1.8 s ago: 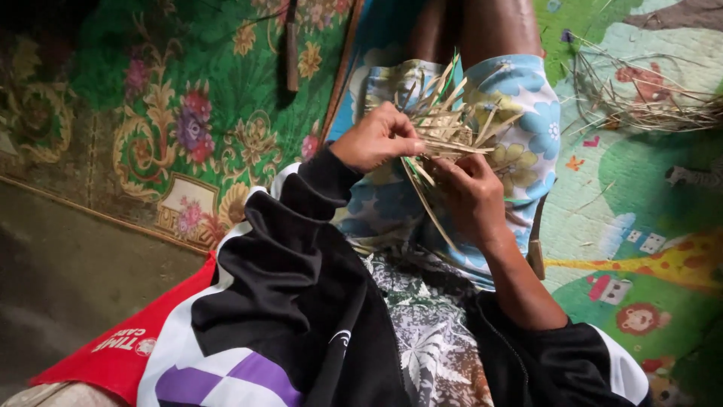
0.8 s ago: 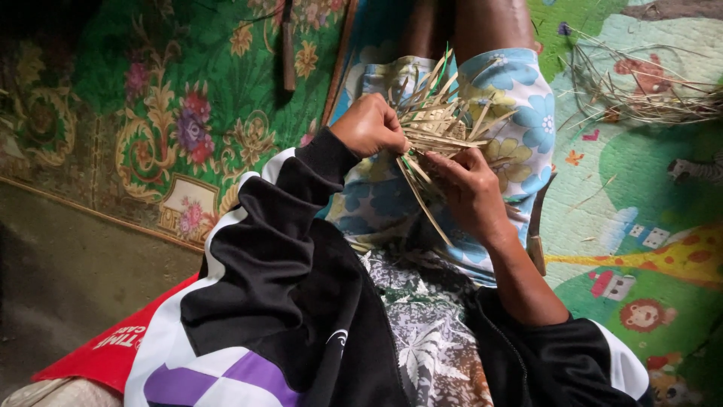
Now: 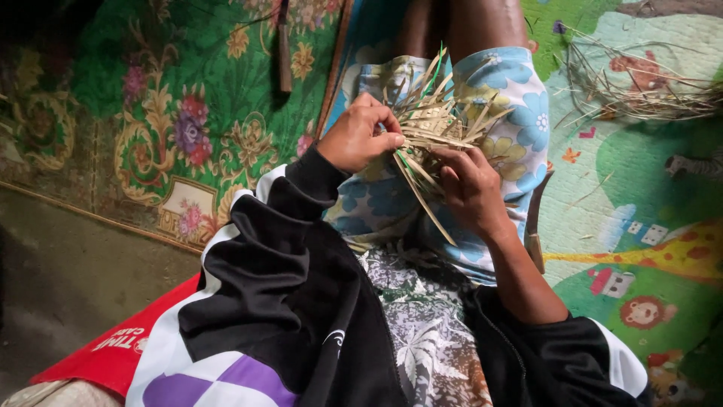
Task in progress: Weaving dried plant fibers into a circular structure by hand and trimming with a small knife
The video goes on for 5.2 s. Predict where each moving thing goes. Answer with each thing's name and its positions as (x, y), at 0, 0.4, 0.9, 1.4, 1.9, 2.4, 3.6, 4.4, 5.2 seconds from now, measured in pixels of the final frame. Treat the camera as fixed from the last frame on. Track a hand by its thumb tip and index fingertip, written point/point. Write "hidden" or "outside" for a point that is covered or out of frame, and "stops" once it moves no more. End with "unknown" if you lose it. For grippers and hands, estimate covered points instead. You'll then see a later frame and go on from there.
thin green strip: (401, 157) (403, 159) (399, 149) (419, 152) (419, 157) hidden (403, 127) (417, 139) hidden
left hand: (400, 143)/(396, 136) (416, 128)/(389, 100) (376, 125)/(401, 123) (409, 134)/(417, 149) (421, 123)/(422, 153) (408, 119)/(405, 149) (414, 137)/(410, 145) (427, 156)/(416, 166) (422, 136)/(414, 177)
right hand: (443, 169)/(432, 150) (443, 169)/(435, 154) (479, 171)/(485, 167) (439, 150)/(449, 147) (435, 155)/(441, 165) (457, 159)/(464, 169) (439, 172)/(444, 178) (488, 137)/(483, 127) (443, 155)/(447, 150)

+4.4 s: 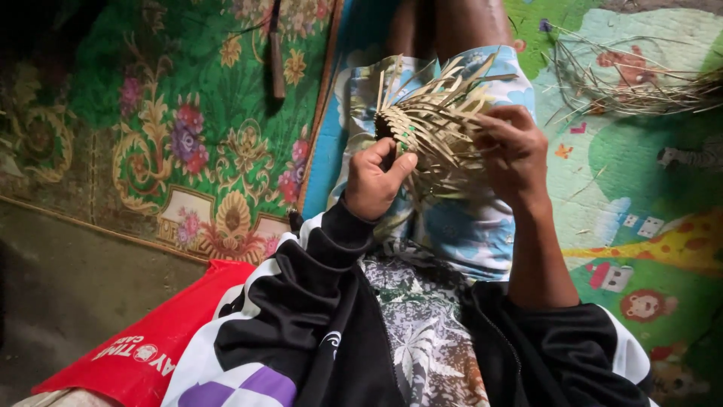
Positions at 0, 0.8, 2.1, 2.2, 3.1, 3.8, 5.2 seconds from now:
woven dried-fiber piece: (423, 127) (415, 126) (415, 131) (418, 132) (417, 131) (420, 137) (419, 149)
thin green strip: (404, 140) hidden hidden hidden (415, 146) (415, 150) (408, 169)
left hand: (415, 156)/(405, 167) (408, 137)/(404, 178) (415, 143)/(418, 181) (419, 148)/(422, 187) (425, 154)/(425, 182) (425, 157)/(419, 191) (412, 177)/(412, 168)
right hand: (477, 134)/(471, 124) (432, 155)/(435, 149) (440, 176)/(435, 150) (428, 163)/(433, 149) (449, 157)/(439, 161) (481, 124)/(478, 125) (468, 163)/(467, 168)

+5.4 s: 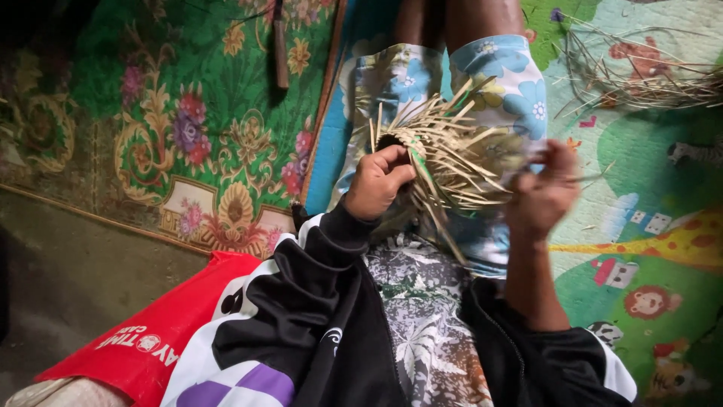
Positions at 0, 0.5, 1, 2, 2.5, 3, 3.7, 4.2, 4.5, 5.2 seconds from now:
woven dried-fiber piece: (429, 145) (428, 134) (424, 134) (424, 132) (420, 135) (421, 136) (424, 138) (425, 139) (425, 139) (419, 133)
thin green strip: (419, 163) (419, 157) (416, 163) (383, 127) (441, 146) (435, 146) (447, 157) (447, 181) (449, 183) (443, 175)
left hand: (415, 171)/(421, 164) (415, 167)/(423, 160) (427, 168)/(422, 159) (397, 133)/(400, 162) (413, 160)/(411, 167) (411, 160)/(408, 158) (408, 157)/(414, 164) (407, 162)/(416, 164) (407, 163)/(417, 165) (408, 147)/(404, 158)
right hand: (511, 165)/(546, 138) (420, 188)/(425, 178) (427, 186)/(427, 185) (428, 188)/(413, 166) (426, 185)/(411, 169) (430, 188)/(415, 173) (441, 189)/(426, 169) (445, 194)/(428, 181) (446, 193)/(429, 181) (425, 181)/(409, 175)

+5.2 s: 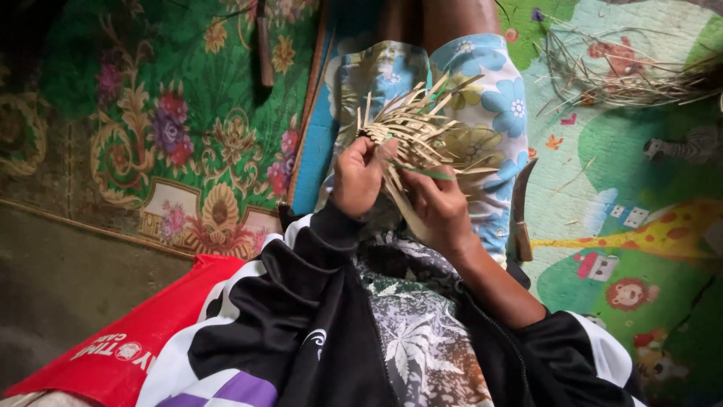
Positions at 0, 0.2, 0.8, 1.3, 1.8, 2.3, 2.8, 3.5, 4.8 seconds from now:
woven dried-fiber piece: (402, 131) (404, 134) (397, 136) (395, 133) (389, 140) (384, 139) (383, 140) (391, 141) (415, 138)
small curved knife with wooden handle: (519, 215) (519, 215) (519, 215) (519, 215) (519, 215) (519, 215) (519, 215) (519, 215) (507, 140)
thin green strip: (427, 172) (354, 132) (381, 144) (376, 140) (371, 136) (376, 141) (385, 141) hidden (436, 127)
left hand: (392, 145)/(388, 156) (386, 140)/(389, 163) (395, 155)/(390, 163) (393, 162)/(392, 150) (351, 117)/(345, 89) (368, 138)/(368, 98) (384, 155)/(386, 145) (374, 95)/(386, 84) (428, 143)/(431, 140)
right hand: (410, 178)/(394, 172) (419, 176)/(403, 167) (411, 180)/(413, 174) (407, 178)/(410, 172) (409, 180)/(411, 172) (411, 181)/(412, 172) (409, 183)/(411, 176) (413, 187)/(412, 181) (501, 141)/(487, 161)

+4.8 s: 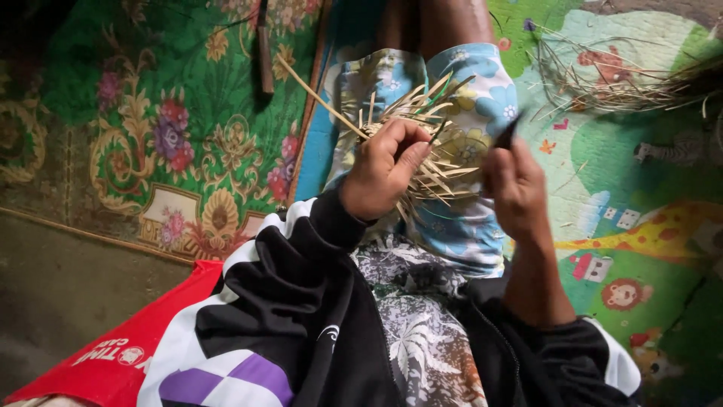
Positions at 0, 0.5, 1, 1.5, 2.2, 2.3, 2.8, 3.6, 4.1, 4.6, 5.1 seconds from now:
woven dried-fiber piece: (423, 145) (423, 145) (423, 145) (423, 145) (392, 139) stops
small curved knife with wooden handle: (504, 145) (465, 134) (521, 205) (523, 218) stops
thin green strip: (436, 132) (449, 146) (432, 127) (417, 132) (391, 141) (388, 142) (376, 146) stops
left hand: (428, 147)/(431, 144) (440, 152)/(445, 152) (427, 132)/(432, 130) (405, 135)/(409, 130) (393, 155)/(379, 151) (386, 146)/(373, 143) (369, 136)/(358, 142) (364, 136)/(354, 146) (364, 135)/(353, 144) (365, 132)/(352, 139) (375, 141)/(363, 141)
right hand: (497, 146)/(484, 166) (461, 138)/(455, 174) (534, 145)/(513, 183) (532, 180)/(556, 179) (404, 173)/(400, 167) (407, 171)/(401, 167) (413, 181)/(397, 162) (415, 187)/(397, 164) (414, 190)/(397, 168) (416, 191)/(398, 168) (421, 193)/(405, 168)

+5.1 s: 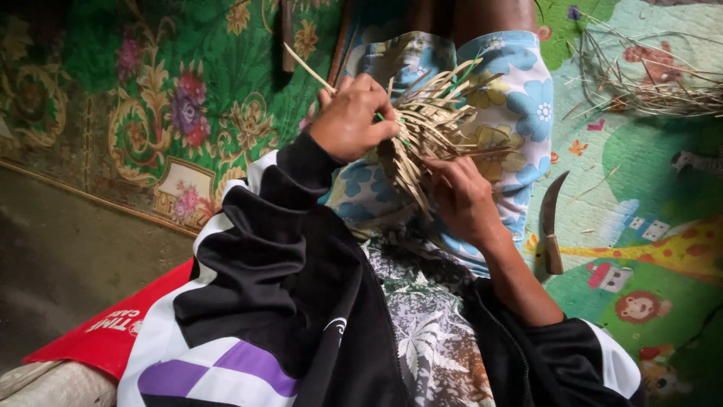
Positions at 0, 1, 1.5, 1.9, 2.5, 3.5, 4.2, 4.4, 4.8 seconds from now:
woven dried-fiber piece: (420, 129) (426, 125) (432, 123) (426, 127) (423, 131) (426, 129) (434, 133) (437, 132) (439, 130)
thin green strip: (397, 133) (407, 131) (416, 135) (414, 145) (428, 161) (369, 113) (372, 107) stops
left hand: (396, 129)/(383, 128) (418, 149)/(416, 162) (431, 161)/(428, 163) (417, 146)/(415, 152) (418, 158)/(410, 149) (413, 133)/(405, 161) (416, 131)/(408, 153) (420, 133)/(412, 157) (416, 133)/(409, 164)
right hand: (439, 188)/(425, 160) (462, 160)/(465, 161) (447, 161)/(432, 153) (441, 174)/(438, 175) (476, 198)/(471, 199) (441, 179)/(424, 161) (528, 169)/(520, 155) (454, 177)/(440, 166) (454, 166)/(446, 163)

